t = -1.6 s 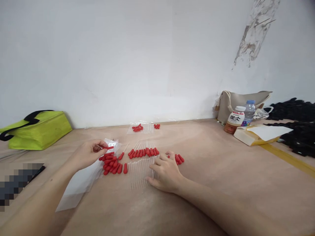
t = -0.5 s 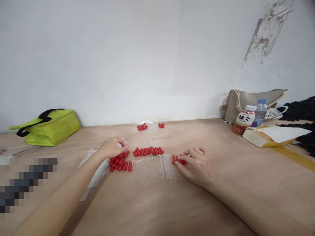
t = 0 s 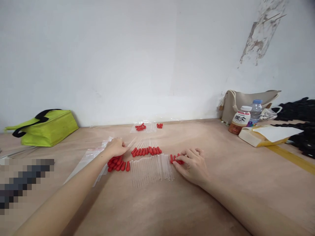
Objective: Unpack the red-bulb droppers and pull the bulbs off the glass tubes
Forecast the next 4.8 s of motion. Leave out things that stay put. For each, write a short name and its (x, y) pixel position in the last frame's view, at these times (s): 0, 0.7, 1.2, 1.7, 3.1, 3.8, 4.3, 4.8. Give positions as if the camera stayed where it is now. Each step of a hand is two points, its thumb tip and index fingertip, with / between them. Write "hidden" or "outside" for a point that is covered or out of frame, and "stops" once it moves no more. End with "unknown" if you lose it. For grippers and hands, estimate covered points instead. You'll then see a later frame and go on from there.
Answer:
red rubber bulb: (134, 161) (154, 177) (140, 180) (131, 174) hidden hidden hidden hidden
clear glass tube: (130, 145) (161, 176) (170, 170) (159, 164) hidden hidden hidden hidden
red rubber bulb: (134, 151) (134, 151) (134, 151) (134, 151) (134, 151) (136, 155) (150, 174) (151, 185)
clear glass tube: hidden hidden hidden hidden hidden (149, 151) (159, 175) (160, 184)
left hand: (127, 148)/(124, 152) (153, 180)/(155, 178) (139, 180)/(143, 182) (138, 184)/(131, 179) (132, 150)/(129, 152) (134, 156)/(134, 156) (146, 176)/(148, 174) (151, 183)/(151, 184)
right hand: (176, 160)/(177, 161) (165, 179)/(163, 176) (175, 173)/(173, 174) (161, 162)/(159, 163) (170, 165)/(172, 168) (172, 166)/(172, 152) (163, 177)/(161, 173) (165, 184)/(166, 185)

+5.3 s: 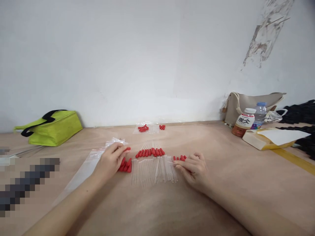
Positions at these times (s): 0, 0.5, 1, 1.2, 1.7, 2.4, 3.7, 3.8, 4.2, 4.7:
clear glass tube: (175, 165) (162, 160) hidden hidden hidden hidden hidden hidden hidden hidden
red rubber bulb: (137, 155) (137, 155) (140, 154) (141, 154) (143, 153) (156, 181) (128, 147) (127, 149) (120, 152) hidden
clear glass tube: hidden hidden hidden hidden (150, 146) (168, 181) (166, 160) (163, 162) (162, 171) hidden
left hand: (127, 153)/(131, 151) (128, 155)/(127, 153) (138, 152)/(135, 155) (152, 153)/(147, 155) (149, 152)/(145, 157) (154, 183)/(156, 178) (129, 147)/(127, 147) (129, 149)/(126, 150) (128, 153)/(125, 155) (137, 153)/(134, 154)
right hand: (178, 167)/(175, 167) (166, 161)/(164, 166) (155, 174)/(161, 175) (151, 180)/(160, 176) (175, 162)/(174, 161) (173, 183)/(169, 181) (168, 160)/(165, 163) (166, 162)/(163, 165) (161, 173)/(162, 171) (158, 175)/(161, 166)

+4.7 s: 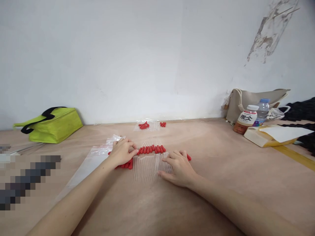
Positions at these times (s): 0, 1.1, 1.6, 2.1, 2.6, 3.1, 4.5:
red rubber bulb: (139, 152) (159, 178) (159, 186) (158, 191) (147, 170) (148, 171) (123, 150)
clear glass tube: hidden (170, 178) (167, 185) (167, 190) (172, 158) (162, 159) hidden
left hand: (138, 150)/(136, 151) (154, 181)/(158, 180) (160, 186)/(160, 184) (157, 189)/(158, 191) (143, 174)/(152, 168) (145, 175)/(151, 169) (131, 150)/(128, 151)
right hand: (160, 171)/(163, 163) (172, 180)/(170, 172) (172, 185)/(168, 183) (175, 191)/(171, 188) (178, 161)/(173, 160) (164, 160)/(165, 164) (184, 162)/(182, 161)

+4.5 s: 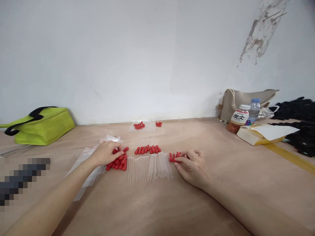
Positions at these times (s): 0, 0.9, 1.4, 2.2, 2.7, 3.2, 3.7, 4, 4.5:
red rubber bulb: (137, 151) (132, 152) (150, 174) (142, 176) (120, 145) (115, 151) (109, 152) hidden hidden
clear glass tube: hidden (142, 145) (159, 173) (162, 179) (161, 157) (153, 168) hidden hidden hidden
left hand: (124, 151)/(122, 153) (130, 154)/(130, 154) (146, 177)/(149, 172) (140, 178)/(145, 176) (120, 147)/(120, 143) (121, 151)/(117, 151) (119, 152)/(115, 152) (133, 150)/(131, 152) (138, 154)/(135, 157)
right hand: (178, 162)/(176, 161) (180, 162)/(177, 158) (162, 173)/(159, 170) (169, 175)/(168, 176) (165, 157)/(165, 162) (151, 176)/(157, 169) (160, 161)/(163, 158) (177, 156)/(177, 158) (177, 159)/(176, 162)

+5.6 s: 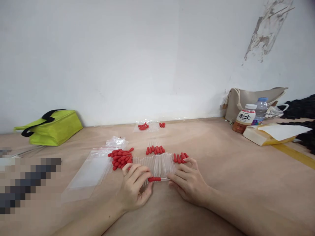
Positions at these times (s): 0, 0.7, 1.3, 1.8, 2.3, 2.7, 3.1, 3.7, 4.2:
red rubber bulb: (154, 179) (156, 191) (140, 163) (127, 141) (126, 146) (123, 152) hidden hidden hidden
clear glass tube: (165, 179) (165, 190) (174, 164) (167, 153) (161, 164) hidden hidden hidden hidden
red rubber bulb: (148, 151) (148, 151) (148, 151) (148, 151) (148, 151) (148, 151) (148, 151) (155, 148) (148, 156)
left hand: (152, 181)/(154, 177) (154, 188)/(156, 189) (137, 166)/(143, 160) (127, 143)/(126, 140) (128, 147)/(125, 146) (129, 157)/(127, 155) (130, 158)/(128, 154) (162, 150)/(155, 152) (145, 158)/(144, 161)
right hand: (171, 181)/(168, 178) (173, 189)/(173, 189) (182, 166)/(177, 164) (170, 155)/(167, 157) (159, 170)/(159, 166) (156, 180)/(158, 166) (165, 167)/(166, 159) (189, 160)/(187, 160) (188, 164)/(184, 157)

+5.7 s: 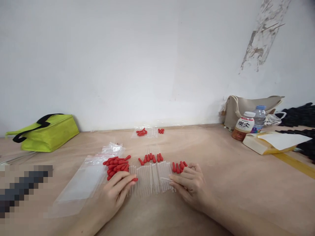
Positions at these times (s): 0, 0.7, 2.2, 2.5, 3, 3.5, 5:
red rubber bulb: (134, 180) (117, 153) hidden hidden hidden hidden hidden
clear glass tube: (166, 179) (158, 171) hidden hidden hidden hidden hidden
red rubber bulb: (141, 161) (141, 161) (134, 153) (140, 156) (144, 156) (137, 159) (122, 157)
clear glass tube: hidden hidden hidden (145, 148) (147, 148) (146, 156) (169, 169)
left hand: (129, 183)/(136, 178) (119, 154)/(116, 153) (132, 152)/(131, 153) (122, 155)/(120, 156) (142, 154)/(137, 155) (140, 161)/(137, 165) (122, 161)/(125, 154)
right hand: (176, 181)/(171, 180) (159, 173)/(161, 177) (181, 171)/(180, 172) (181, 171)/(180, 172) (181, 169)/(180, 171) (180, 176)/(178, 164) (176, 173)/(171, 172)

